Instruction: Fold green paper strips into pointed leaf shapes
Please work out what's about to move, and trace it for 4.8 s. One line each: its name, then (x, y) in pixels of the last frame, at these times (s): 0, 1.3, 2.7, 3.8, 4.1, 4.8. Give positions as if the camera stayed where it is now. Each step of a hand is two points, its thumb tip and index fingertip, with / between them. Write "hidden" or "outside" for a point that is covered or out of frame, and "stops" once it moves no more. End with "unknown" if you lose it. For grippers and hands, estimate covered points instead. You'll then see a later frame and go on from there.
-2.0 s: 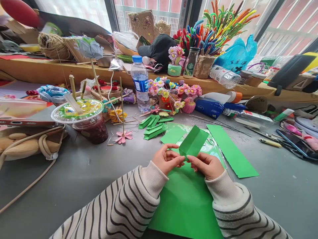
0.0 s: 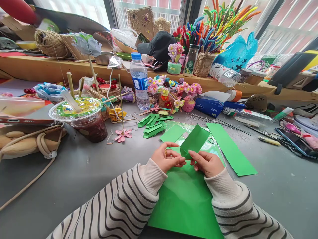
small creased green paper strip: (194, 141) (192, 139) (194, 141) (190, 136) (193, 139) (192, 139)
left hand: (188, 159)/(178, 147) (186, 157)/(175, 146) (185, 156)/(179, 148) (183, 151)/(174, 144) (185, 154)/(177, 145) (184, 153)/(171, 146)
right hand: (189, 152)/(193, 163) (189, 152)/(193, 163) (189, 154)/(189, 157) (191, 151)/(195, 153) (186, 155)/(188, 159) (194, 149)/(196, 156)

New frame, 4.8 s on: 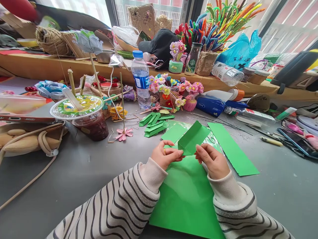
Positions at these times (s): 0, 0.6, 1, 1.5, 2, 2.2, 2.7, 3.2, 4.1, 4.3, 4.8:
small creased green paper strip: (193, 138) (205, 144) (202, 144) (204, 143) (202, 145) (202, 146) (196, 141) (199, 143) (202, 147) (200, 149) (183, 158)
left hand: (186, 152)/(172, 146) (188, 154)/(175, 148) (190, 159)/(179, 148) (189, 156)/(177, 149) (190, 161)/(178, 150) (191, 161)/(177, 150) (188, 156)/(175, 146) (187, 155)/(172, 148) (189, 159)/(174, 150) (189, 158)/(178, 147) (186, 156)/(178, 145)
right hand: (196, 148)/(197, 156) (190, 152)/(190, 155) (188, 153)/(200, 167) (190, 150)/(202, 167) (188, 154)/(202, 170) (189, 153)/(203, 168) (190, 152)/(197, 164) (188, 159)/(192, 164) (189, 157)/(187, 154) (188, 160)/(185, 158) (191, 155)/(192, 159)

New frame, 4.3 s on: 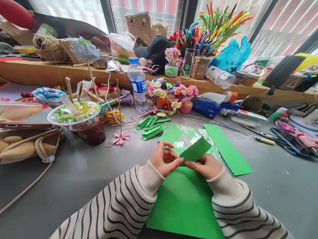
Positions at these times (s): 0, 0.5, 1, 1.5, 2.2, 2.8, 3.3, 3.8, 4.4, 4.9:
small creased green paper strip: (195, 150) (180, 160) (186, 167) (184, 167) (182, 168) (182, 168) (182, 169) (184, 175) stops
left hand: (185, 160)/(174, 150) (182, 157)/(175, 147) (185, 158)/(184, 160) (182, 155)/(181, 162) (181, 154)/(180, 161) (180, 155)/(179, 162) (181, 157)/(180, 163) (184, 162)/(179, 172) stops
right hand: (185, 162)/(182, 159) (187, 156)/(189, 160) (192, 155)/(188, 151) (194, 160)/(184, 155) (192, 162)/(182, 156) (192, 162)/(182, 158) (188, 160)/(183, 152) (187, 159)/(184, 160) stops

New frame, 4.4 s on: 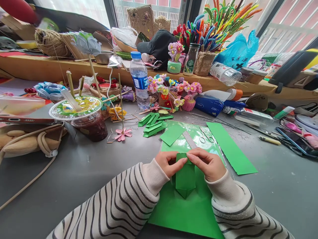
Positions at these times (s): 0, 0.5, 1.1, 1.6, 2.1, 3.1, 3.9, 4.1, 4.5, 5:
left hand: (187, 161)/(181, 169) (187, 161)/(180, 170) (186, 160)/(182, 168) (185, 158)/(184, 163) (184, 157)/(184, 161) (186, 158)/(183, 159) (182, 153)/(180, 153) (183, 153)/(181, 154) (183, 153)/(180, 156) (182, 150)/(180, 155)
right hand: (189, 156)/(187, 159) (189, 157)/(188, 159) (190, 158)/(188, 158) (190, 158)/(186, 158) (193, 157)/(186, 155) (190, 157)/(189, 159) (193, 159)/(192, 160) (189, 159)/(188, 163) (188, 161)/(187, 166) (192, 162)/(190, 166)

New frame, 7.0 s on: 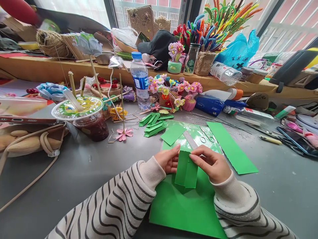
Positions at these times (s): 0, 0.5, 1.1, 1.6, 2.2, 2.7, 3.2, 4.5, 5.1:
small creased green paper strip: (187, 169) (185, 171) (185, 174) (186, 173) (187, 177) (187, 178) (187, 177) (184, 191) (185, 187)
left hand: (181, 143)/(189, 156) (189, 159)/(187, 158) (191, 160)/(187, 161) (188, 155)/(190, 160) (191, 160)/(189, 162) (190, 161)/(189, 161) (190, 158)/(189, 162) (192, 168)/(189, 171) (192, 168)/(185, 171)
right hand: (192, 157)/(191, 158) (191, 157)/(189, 158) (191, 156)/(190, 159) (192, 155)/(192, 158) (192, 156)/(192, 159) (190, 156)/(192, 160) (191, 156)/(192, 160) (191, 160)/(199, 171) (192, 161)/(198, 170)

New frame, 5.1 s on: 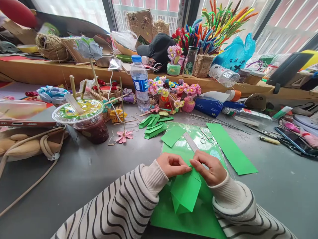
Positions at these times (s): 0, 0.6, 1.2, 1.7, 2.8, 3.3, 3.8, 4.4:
small creased green paper strip: (186, 189) (189, 186) (181, 153) (178, 150) stops
left hand: (193, 169)/(185, 172) (192, 165)/(185, 171) (187, 153)/(185, 151) (190, 159)/(187, 158) (190, 159)/(188, 165) (190, 161)/(190, 161) (191, 161)/(189, 159) (190, 159)/(190, 159)
right hand: (192, 162)/(199, 172) (191, 161)/(200, 172) (197, 151)/(196, 153) (192, 154)/(197, 163) (192, 154)/(190, 156) (192, 154)/(190, 157) stops

